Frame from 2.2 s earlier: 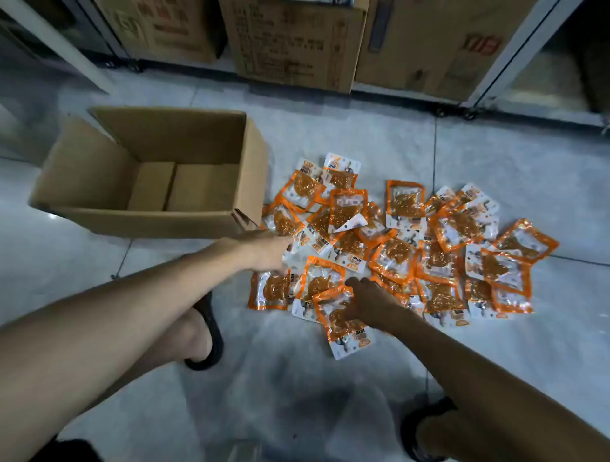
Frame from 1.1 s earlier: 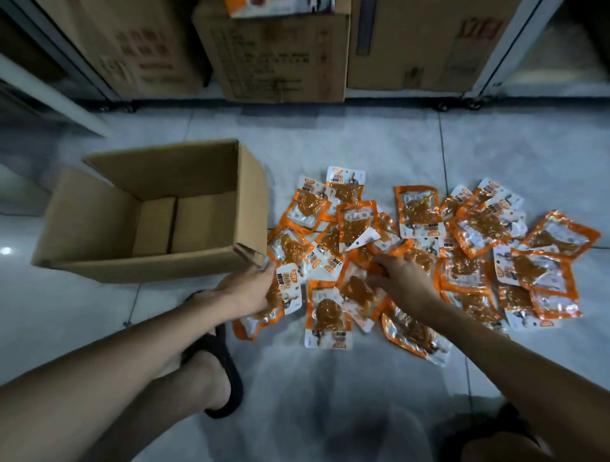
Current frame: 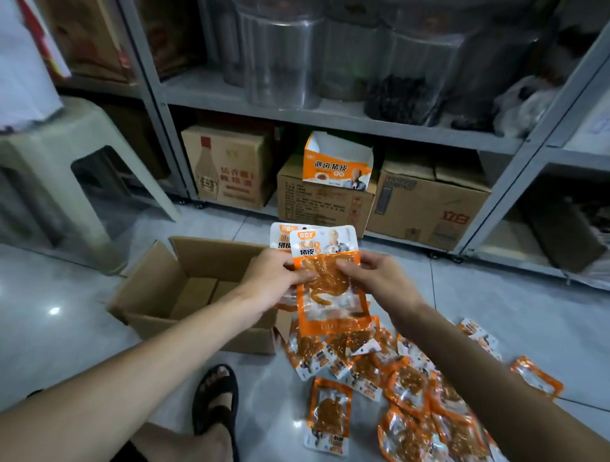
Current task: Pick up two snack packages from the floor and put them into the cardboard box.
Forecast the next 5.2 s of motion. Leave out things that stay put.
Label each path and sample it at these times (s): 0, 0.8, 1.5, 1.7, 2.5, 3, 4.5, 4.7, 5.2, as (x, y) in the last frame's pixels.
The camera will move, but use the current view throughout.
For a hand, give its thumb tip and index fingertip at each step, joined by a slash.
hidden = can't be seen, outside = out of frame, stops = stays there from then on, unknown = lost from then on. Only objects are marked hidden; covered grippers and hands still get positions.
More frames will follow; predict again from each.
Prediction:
orange snack package: (285, 250) (212, 276) (214, 302) (215, 303) (232, 312) stops
orange snack package: (330, 281) (251, 292) (254, 316) (256, 316) stops
orange snack package: (329, 415) (329, 415) (329, 415) (329, 415) (329, 415) (329, 415) (327, 413) (314, 359) (304, 347)
orange snack package: (410, 440) (410, 440) (410, 440) (410, 440) (410, 440) (410, 440) (405, 406) (398, 387) (371, 360)
left hand: (316, 273)/(316, 272) (210, 277)/(192, 257) (209, 296)/(212, 292) (210, 298)/(214, 295) (233, 297)/(234, 307) (292, 268)/(285, 263) (334, 399)/(324, 394) (320, 353)/(311, 350) (318, 342)/(286, 352)
right hand: (339, 262)/(336, 261) (255, 281)/(265, 267) (253, 320)/(241, 311) (254, 326)/(241, 317) (250, 281)/(246, 277) (338, 304)/(330, 302) (399, 411)/(407, 416) (391, 390)/(397, 394) (369, 361)/(369, 366)

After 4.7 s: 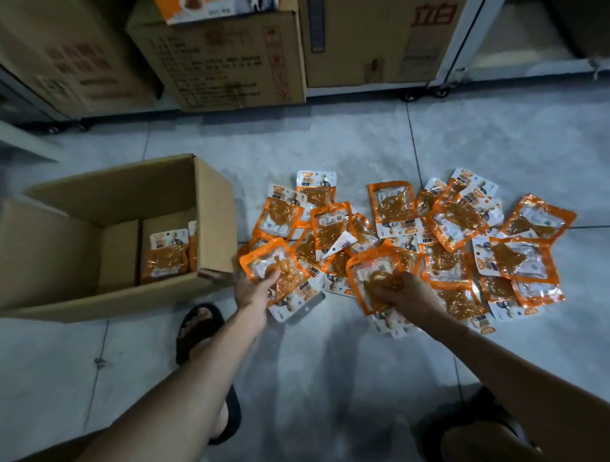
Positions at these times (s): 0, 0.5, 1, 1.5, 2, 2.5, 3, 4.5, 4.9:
orange snack package: (279, 276) (271, 262) (280, 268) (291, 267) (186, 229) (54, 215) (72, 235) (164, 255) (164, 250)
orange snack package: (379, 284) (342, 256) (355, 262) (341, 254) (207, 191) (25, 173) (101, 205) (198, 252) (200, 246)
left hand: (281, 271)/(271, 270) (282, 254)/(250, 275) (281, 257)/(268, 266) (299, 258)/(278, 239) (182, 213)/(192, 193) (51, 188)/(67, 180) (69, 227)/(69, 221) (151, 247)/(153, 248) (153, 219)/(146, 221)
right hand: (372, 289)/(380, 290) (342, 261)/(344, 265) (353, 266)/(355, 271) (343, 244)/(336, 250) (237, 176)/(238, 190) (85, 165)/(90, 179) (126, 201)/(129, 198) (195, 252)/(186, 244) (171, 211)/(166, 214)

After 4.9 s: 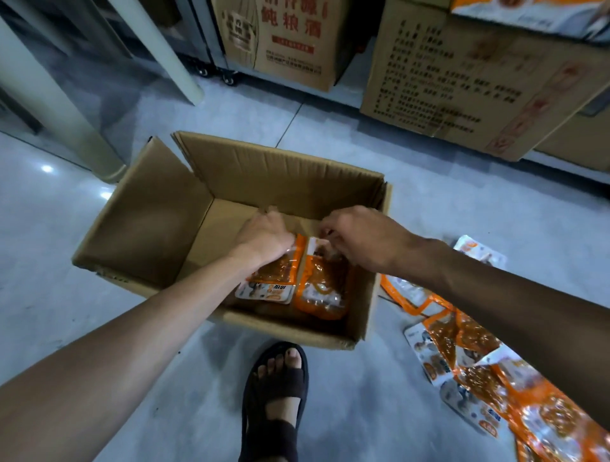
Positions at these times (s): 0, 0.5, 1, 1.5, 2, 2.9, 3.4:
orange snack package: (408, 291) (408, 291) (433, 278) (397, 272) (401, 271) (440, 278) (464, 286)
orange snack package: (479, 340) (479, 340) (479, 340) (478, 331) (531, 337) (533, 336) (545, 343)
left hand: (297, 232)/(283, 228) (569, 287)/(534, 258) (486, 305)/(461, 279) (421, 287)/(397, 251) (426, 288)/(411, 268) (478, 281)/(443, 249) (494, 284)/(474, 261)
right hand: (333, 238)/(320, 235) (570, 353)/(557, 348) (548, 347)/(545, 362) (483, 334)/(502, 319) (549, 339)/(550, 336) (551, 356)/(548, 344) (559, 369)/(559, 349)

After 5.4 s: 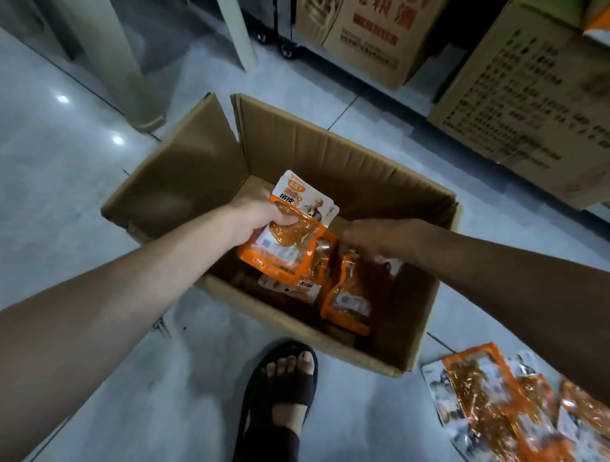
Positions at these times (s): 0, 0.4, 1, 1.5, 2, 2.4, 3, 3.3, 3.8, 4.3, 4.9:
orange snack package: hidden hidden (298, 253) (302, 245) (313, 248) stops
orange snack package: (357, 291) (351, 292) (361, 275) (371, 288) stops
orange snack package: (467, 389) (467, 389) (467, 389) (467, 389) (467, 389) (467, 389) (481, 390) (471, 390) (480, 367) (491, 381) (506, 436)
orange snack package: outside outside outside outside outside outside outside outside (563, 421) (559, 415) outside
right hand: (354, 255)/(347, 251) (351, 253)/(347, 244) (365, 249)/(357, 231) (396, 235)/(390, 222) outside outside (574, 399)/outside (603, 405)/outside (544, 406)/(555, 384) (537, 401)/(556, 395) outside

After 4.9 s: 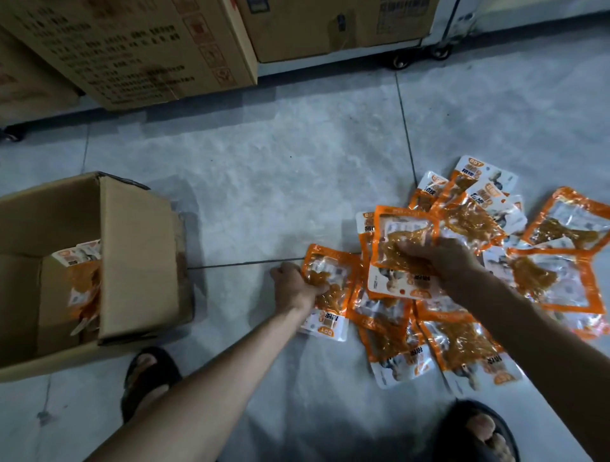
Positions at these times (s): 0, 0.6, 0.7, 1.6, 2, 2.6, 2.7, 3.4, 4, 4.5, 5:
orange snack package: (327, 291) (322, 293) (315, 291) (45, 224) outside (49, 286) (54, 286) (98, 278) (80, 285) (86, 286) (86, 286)
orange snack package: (403, 251) (388, 281) (383, 274) (53, 198) outside (142, 281) (139, 283) (111, 279) stops
left hand: (332, 290)/(303, 274) (326, 282)/(300, 273) (317, 277)/(296, 269) outside/(2, 208) outside outside (3, 281)/(4, 272) (59, 283)/(59, 276) (36, 278)/(40, 263) (121, 241)/(132, 205) (372, 266)/(347, 240)
right hand: (397, 252)/(400, 252) (381, 275)/(390, 272) (375, 271)/(386, 266) (19, 182)/(68, 178) outside (139, 283)/(124, 276) (131, 286)/(115, 271) (73, 245)/(72, 249) (53, 242)/(50, 245) (239, 245)/(239, 240) (467, 273)/(485, 262)

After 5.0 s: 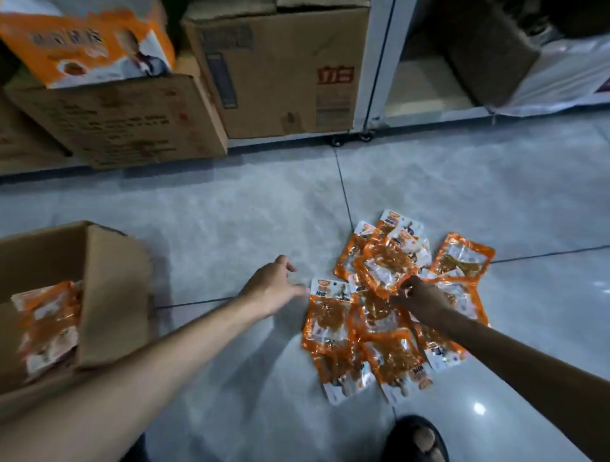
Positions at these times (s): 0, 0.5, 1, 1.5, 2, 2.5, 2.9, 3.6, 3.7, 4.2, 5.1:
orange snack package: (329, 312) (332, 316) (316, 306) (331, 346) (332, 339) (280, 293) (167, 269) outside outside outside (10, 335)
orange snack package: (389, 262) (387, 258) (391, 257) (390, 298) (378, 324) (341, 310) (239, 262) outside (19, 308) (76, 327) (46, 320)
left hand: (313, 291)/(295, 273) (343, 326)/(313, 280) (325, 315)/(317, 308) (346, 344)/(294, 353) (346, 333)/(322, 333) (289, 291)/(281, 280) (173, 274)/(177, 249) outside outside outside (5, 321)/outside
right hand: (387, 296)/(401, 287) (379, 260)/(422, 237) (400, 253)/(407, 249) (400, 276)/(403, 270) (378, 312)/(388, 299) (343, 283)/(344, 280) (225, 263)/(231, 244) outside outside (50, 305)/(48, 301) (29, 290)/(28, 286)

